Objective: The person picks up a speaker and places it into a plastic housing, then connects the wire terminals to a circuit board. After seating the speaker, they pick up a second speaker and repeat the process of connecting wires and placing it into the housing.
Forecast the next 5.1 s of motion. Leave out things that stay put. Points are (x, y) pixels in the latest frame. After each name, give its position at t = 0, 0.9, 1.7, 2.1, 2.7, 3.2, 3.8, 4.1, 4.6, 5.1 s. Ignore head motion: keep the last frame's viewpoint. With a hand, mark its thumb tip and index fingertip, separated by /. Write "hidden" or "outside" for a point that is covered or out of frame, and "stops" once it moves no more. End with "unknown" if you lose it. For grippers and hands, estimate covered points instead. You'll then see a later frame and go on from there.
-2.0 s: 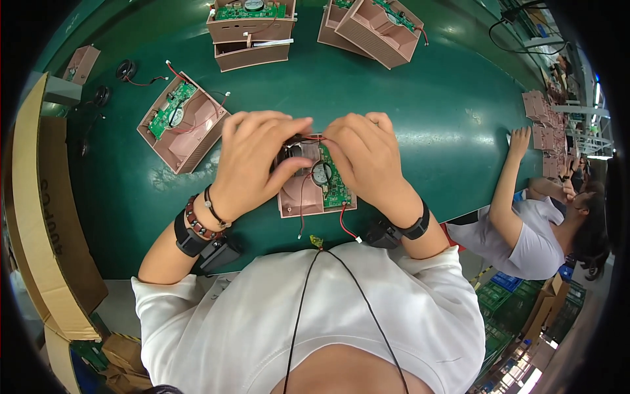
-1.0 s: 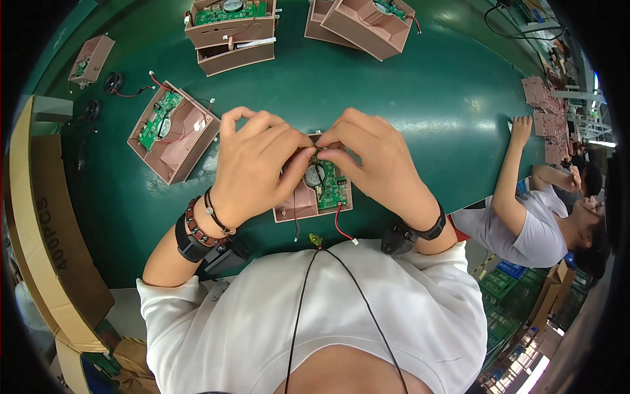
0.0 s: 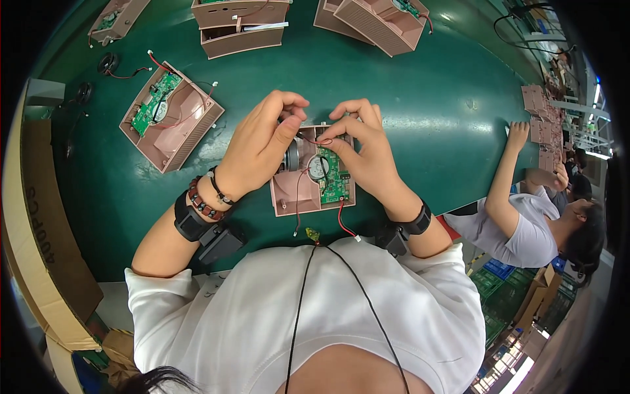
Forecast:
pink plastic housing with circuit board: (312, 172) (312, 172) (312, 172) (312, 172) (312, 172) (312, 172) (314, 162) (391, 135) (414, 123) (479, 83)
pink plastic housing with circuit board: (171, 118) (171, 118) (171, 118) (171, 118) (171, 118) (171, 118) (171, 118) (182, 109) (214, 113) (307, 141)
left hand: (297, 117)/(301, 107) (303, 117)/(306, 107) (296, 125)/(296, 110) (292, 140)/(291, 133) (294, 140)/(290, 135) (289, 135)/(288, 129) (261, 110)/(258, 94) (196, 139)/(187, 125) (212, 149)/(222, 146) (307, 192)/(317, 175)
right hand: (322, 145)/(321, 139) (323, 131)/(324, 127) (315, 157)/(308, 142) (315, 152)/(313, 138) (323, 138)/(327, 135) (320, 137)/(326, 133) (305, 208)/(302, 197) (372, 172)/(377, 165) (399, 150)/(401, 142) (444, 54)/(448, 39)

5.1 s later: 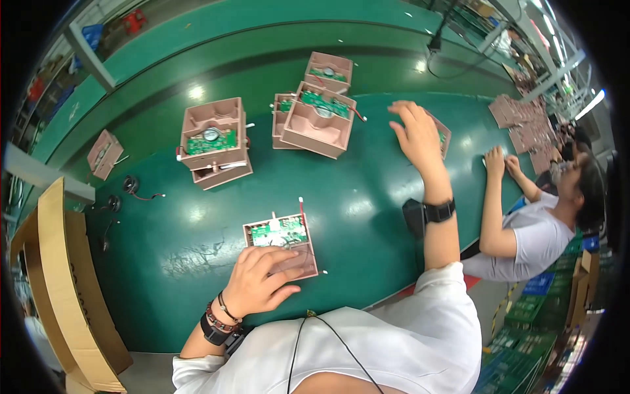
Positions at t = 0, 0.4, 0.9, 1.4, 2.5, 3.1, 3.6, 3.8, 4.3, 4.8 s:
pink plastic housing with circuit board: (281, 248) (284, 247) (242, 234) stops
pink plastic housing with circuit board: (329, 73) (336, 71) (381, 95) (360, 197) (326, 215) (327, 249) (323, 253) stops
round black speaker with wire: (130, 184) (130, 184) (130, 184) (137, 179) (330, 254) (333, 222) (315, 242) stops
left hand: (293, 285)/(297, 271) (283, 263)/(288, 245) (169, 221)/(164, 213) (142, 185)/(132, 171) (331, 277)/(313, 242) (298, 283)/(292, 272) (301, 291)/(297, 284) (300, 288)/(299, 285) (300, 288)/(300, 285) (301, 292)/(303, 277)
right hand: (393, 125)/(392, 110) (351, 84)/(354, 75) (387, 120)/(390, 118) (378, 219)/(381, 216) (329, 270)/(327, 242) (327, 240)/(336, 210) (316, 261)/(316, 230) (315, 258)/(317, 230) stops

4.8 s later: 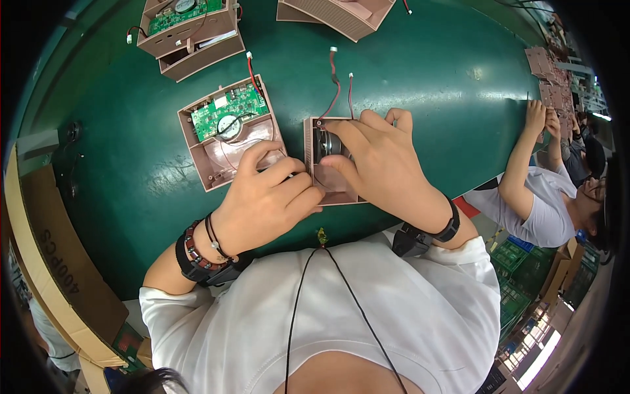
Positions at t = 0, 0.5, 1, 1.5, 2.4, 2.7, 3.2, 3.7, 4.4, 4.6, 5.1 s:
pink plastic housing with circuit board: (342, 161) (341, 163) (343, 164) (345, 143) (353, 155) stops
pink plastic housing with circuit board: (76, 60) (76, 60) (76, 60) (76, 60) (76, 60) (76, 60) outside (422, 23) (417, 33) stops
round black speaker with wire: (330, 145) (329, 144) (328, 146) (320, 132) (325, 140) stops
left hand: (308, 209)/(313, 191) (311, 212)/(318, 157) (306, 209)/(318, 161) (305, 191)/(313, 141) (324, 116)/(330, 102) (324, 120)/(331, 113) (335, 127)/(338, 121) (330, 117)/(330, 104) (332, 124)/(337, 120) (334, 127)/(339, 123) (333, 133)/(341, 126)
right hand: (332, 161)/(332, 130) (331, 163)/(332, 132) (331, 164)/(331, 134) (324, 153)/(326, 125) (353, 92)/(354, 82) (396, 12)/(399, 1) outside (417, 50)/(424, 44) (363, 112)/(365, 102) (361, 118)/(366, 116) (363, 129)/(361, 122)

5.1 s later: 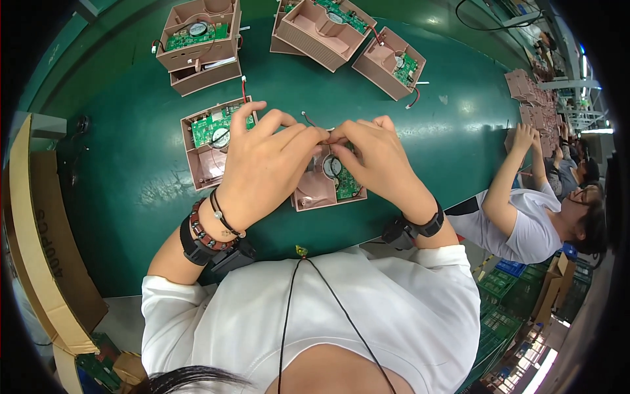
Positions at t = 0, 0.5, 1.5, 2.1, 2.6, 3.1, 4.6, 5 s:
pink plastic housing with circuit board: (329, 170) (329, 170) (329, 170) (329, 170) (329, 170) (329, 170) (330, 170) (424, 140)
round black speaker with wire: (305, 158) (305, 158) (305, 158) (305, 158) (305, 158) (305, 158) (305, 156) (425, 131)
left hand: (309, 148)/(316, 142) (320, 149)/(320, 150) (319, 144)/(312, 135) (231, 153)/(229, 152) (231, 154)/(228, 153) unknown
right hand: (337, 147)/(336, 141) (340, 153)/(336, 137) (339, 140)/(343, 135) (339, 146)/(343, 141) (339, 148)/(345, 143) (338, 149)/(342, 146) (324, 219)/(328, 209) (426, 168)/(426, 159)

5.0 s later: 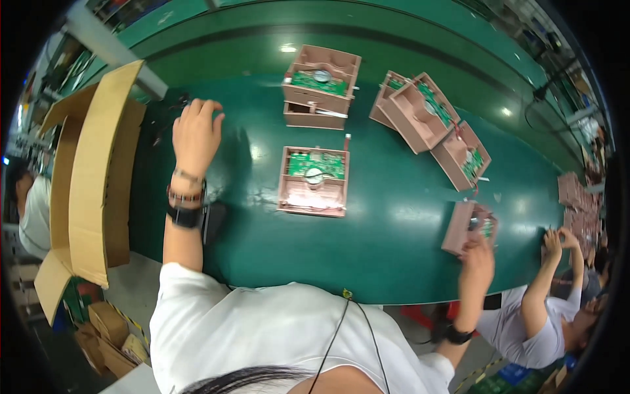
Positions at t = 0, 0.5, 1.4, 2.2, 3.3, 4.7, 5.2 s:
pink plastic housing with circuit board: (314, 181) (314, 181) (314, 181) (334, 216) (338, 238) stops
pink plastic housing with circuit board: (470, 230) (537, 254) stops
round black speaker with wire: (185, 102) (187, 89) (327, 249) (365, 213) (326, 223) (323, 224) (321, 225)
left hand: (218, 118)/(215, 107) (197, 94)/(185, 81) (308, 235)/(319, 232) (304, 221)/(307, 214) (306, 284)/(311, 277) (304, 250)/(312, 231) (296, 234)/(312, 229)
right hand: (464, 256)/(467, 247) (417, 212)/(418, 207) (321, 267)/(320, 222) (360, 232)/(368, 191) (323, 240)/(332, 211) (328, 241)/(333, 216) (333, 242)/(335, 226)

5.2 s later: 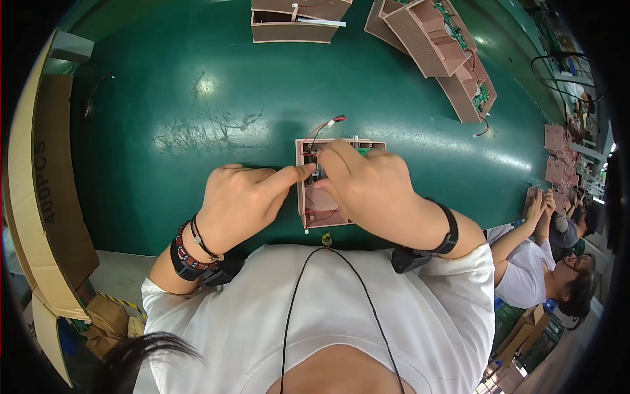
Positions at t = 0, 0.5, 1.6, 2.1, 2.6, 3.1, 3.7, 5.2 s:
left hand: (285, 180)/(305, 171) (295, 157)/(303, 144) (341, 158)/(344, 149) (328, 170)/(334, 153) (334, 176)/(330, 170) (325, 166)/(323, 167) (322, 167)/(326, 160) (319, 160)/(321, 141)
right hand: (331, 184)/(335, 165) (337, 144)/(341, 127) (357, 158)/(363, 149) (358, 173)/(365, 167) (351, 167)/(356, 162) (353, 165)/(359, 161) (350, 166)/(358, 162) (361, 177)/(367, 170)

